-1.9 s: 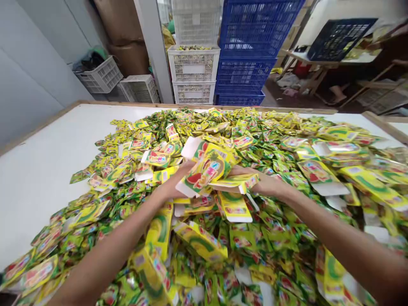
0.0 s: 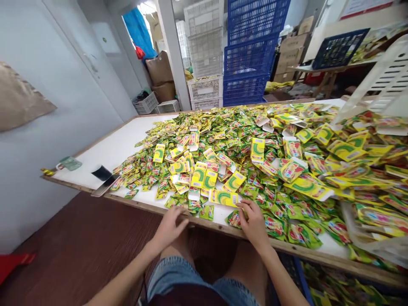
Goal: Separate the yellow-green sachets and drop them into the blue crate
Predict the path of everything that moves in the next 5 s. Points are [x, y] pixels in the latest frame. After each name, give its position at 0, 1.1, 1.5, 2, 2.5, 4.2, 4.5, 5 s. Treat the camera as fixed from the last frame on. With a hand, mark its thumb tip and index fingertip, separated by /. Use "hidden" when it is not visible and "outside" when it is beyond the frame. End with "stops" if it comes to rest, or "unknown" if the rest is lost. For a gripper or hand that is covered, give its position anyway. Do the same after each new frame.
yellow watermelon-print carton: [159, 153] [159, 153] [159, 153] [159, 153] [159, 153] hidden [157, 172] [157, 174]
left hand: [186, 221]/[188, 212] [197, 195]/[196, 189] [178, 188]/[177, 181] [144, 167]/[137, 163] [154, 175]/[147, 170] unknown
right hand: [241, 210]/[237, 205] [234, 215]/[235, 206] [219, 211]/[218, 202] [225, 210]/[232, 202] [221, 208]/[229, 200] [179, 194]/[180, 191] [186, 185]/[187, 184] [187, 194]/[188, 188]

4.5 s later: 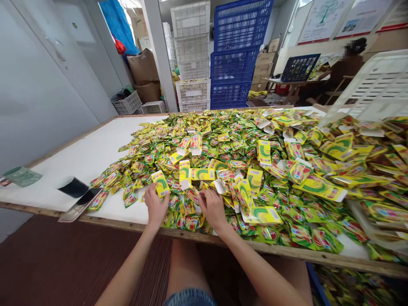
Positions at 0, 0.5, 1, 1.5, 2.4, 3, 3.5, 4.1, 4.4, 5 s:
yellow watermelon-print carton: [185, 197] [185, 196] [167, 237] [175, 225] [183, 229] [189, 246] [204, 254] [211, 260] [216, 261] [219, 262]
small bunch of yellow-green sachets: hidden hidden hidden [192, 218] [221, 226] [222, 226] [223, 230] [221, 241] [219, 251] hidden
left hand: [168, 192]/[158, 183] [188, 196]/[186, 189] [171, 225]/[172, 218] [184, 230]/[185, 219] [195, 223]/[197, 224] [196, 233]/[199, 223] [215, 245]/[213, 233] [234, 272]/[223, 247] [239, 279]/[228, 262] [232, 259]/[225, 237]
right hand: [200, 197]/[200, 195] [205, 209]/[204, 200] [203, 209]/[205, 210] [198, 216]/[198, 215] [223, 228]/[222, 224] [220, 225]/[216, 218] [224, 230]/[222, 221] [225, 238]/[221, 233] [229, 253]/[224, 255] [224, 259]/[224, 257]

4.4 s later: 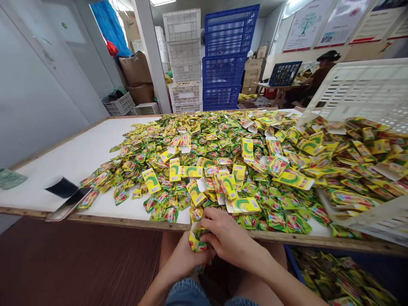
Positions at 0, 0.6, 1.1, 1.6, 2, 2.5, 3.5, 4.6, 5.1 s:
yellow watermelon-print carton: [198, 242] [200, 242] [203, 215] [203, 215] [202, 217] [204, 217] [204, 213] [206, 216] [254, 230]
left hand: [216, 254]/[208, 242] [210, 237]/[207, 222] [205, 217]/[198, 204] [200, 219]/[197, 206] [197, 217]/[198, 207] [200, 217]/[203, 211] [200, 214]/[200, 213] [201, 216]/[202, 208] [193, 213]/[188, 197]
right hand: [208, 233]/[204, 235] [203, 238]/[203, 236] [211, 216]/[212, 209] [213, 216]/[209, 211] [211, 214]/[206, 206] [208, 216]/[204, 212] [209, 211]/[206, 212] [211, 217]/[207, 211] [261, 235]/[259, 221]

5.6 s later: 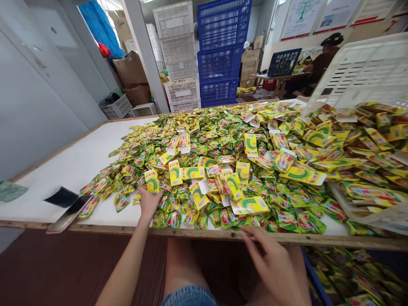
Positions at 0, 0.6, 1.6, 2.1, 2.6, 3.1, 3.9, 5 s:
yellow watermelon-print carton: [152, 181] [136, 208] [163, 203] [175, 224] [184, 226] [200, 231] [210, 237] [209, 218]
small bunch of yellow-green sachets: hidden hidden [188, 208] [197, 224] [209, 226] [220, 216] [214, 221] hidden
left hand: [165, 190]/[146, 182] [143, 210]/[144, 201] [169, 208]/[171, 205] [179, 234]/[183, 225] [189, 230]/[194, 221] [213, 240]/[211, 230] [227, 245]/[221, 240] [215, 220]/[212, 211]
right hand: [251, 239]/[245, 230] [172, 206]/[165, 205] [185, 202]/[187, 200] [197, 208]/[195, 211] [207, 222]/[205, 214] [223, 215]/[219, 210] [213, 224]/[215, 219] [217, 217]/[215, 208]

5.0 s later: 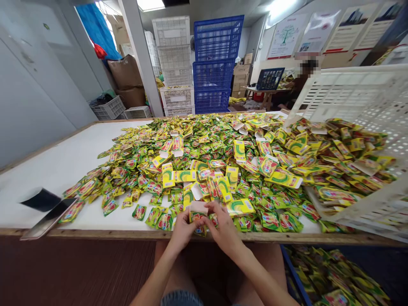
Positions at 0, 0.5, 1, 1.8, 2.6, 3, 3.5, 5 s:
yellow watermelon-print carton: hidden hidden hidden hidden [201, 189] [199, 190] [191, 194] [134, 238]
left hand: [204, 220]/[202, 212] [195, 222]/[194, 216] [193, 221]/[197, 217] [193, 220]/[195, 217] [198, 200]/[199, 196] [195, 197]/[196, 195] [177, 198]/[178, 196] [136, 223]/[139, 217]
right hand: [206, 217]/[205, 208] [205, 218]/[200, 215] [202, 221]/[199, 216] [203, 221]/[199, 217] [330, 249]/[327, 240] [236, 227]/[230, 221] [205, 214]/[210, 201] [164, 221]/[161, 213]

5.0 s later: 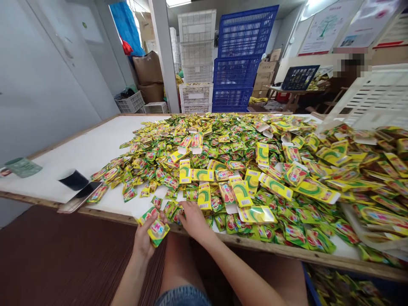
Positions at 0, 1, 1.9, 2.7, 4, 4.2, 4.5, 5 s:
yellow watermelon-print carton: [155, 227] [187, 224] [202, 243] [215, 234] [220, 220] [220, 218] [222, 220] [219, 221]
small bunch of yellow-green sachets: [178, 212] [207, 218] [220, 221] [220, 228] hidden hidden hidden hidden
left hand: [157, 214]/[159, 207] [202, 214]/[202, 215] [210, 225]/[214, 219] [227, 249]/[225, 238] [227, 223]/[223, 214] [225, 222]/[216, 208] [219, 224]/[213, 212] [213, 223]/[214, 216]
right hand: [182, 216]/[179, 207] [205, 215]/[205, 218] [219, 219]/[217, 216] [225, 232]/[219, 232] [232, 221]/[226, 220] [230, 220]/[226, 222] [225, 222]/[219, 220] [226, 222]/[223, 219]

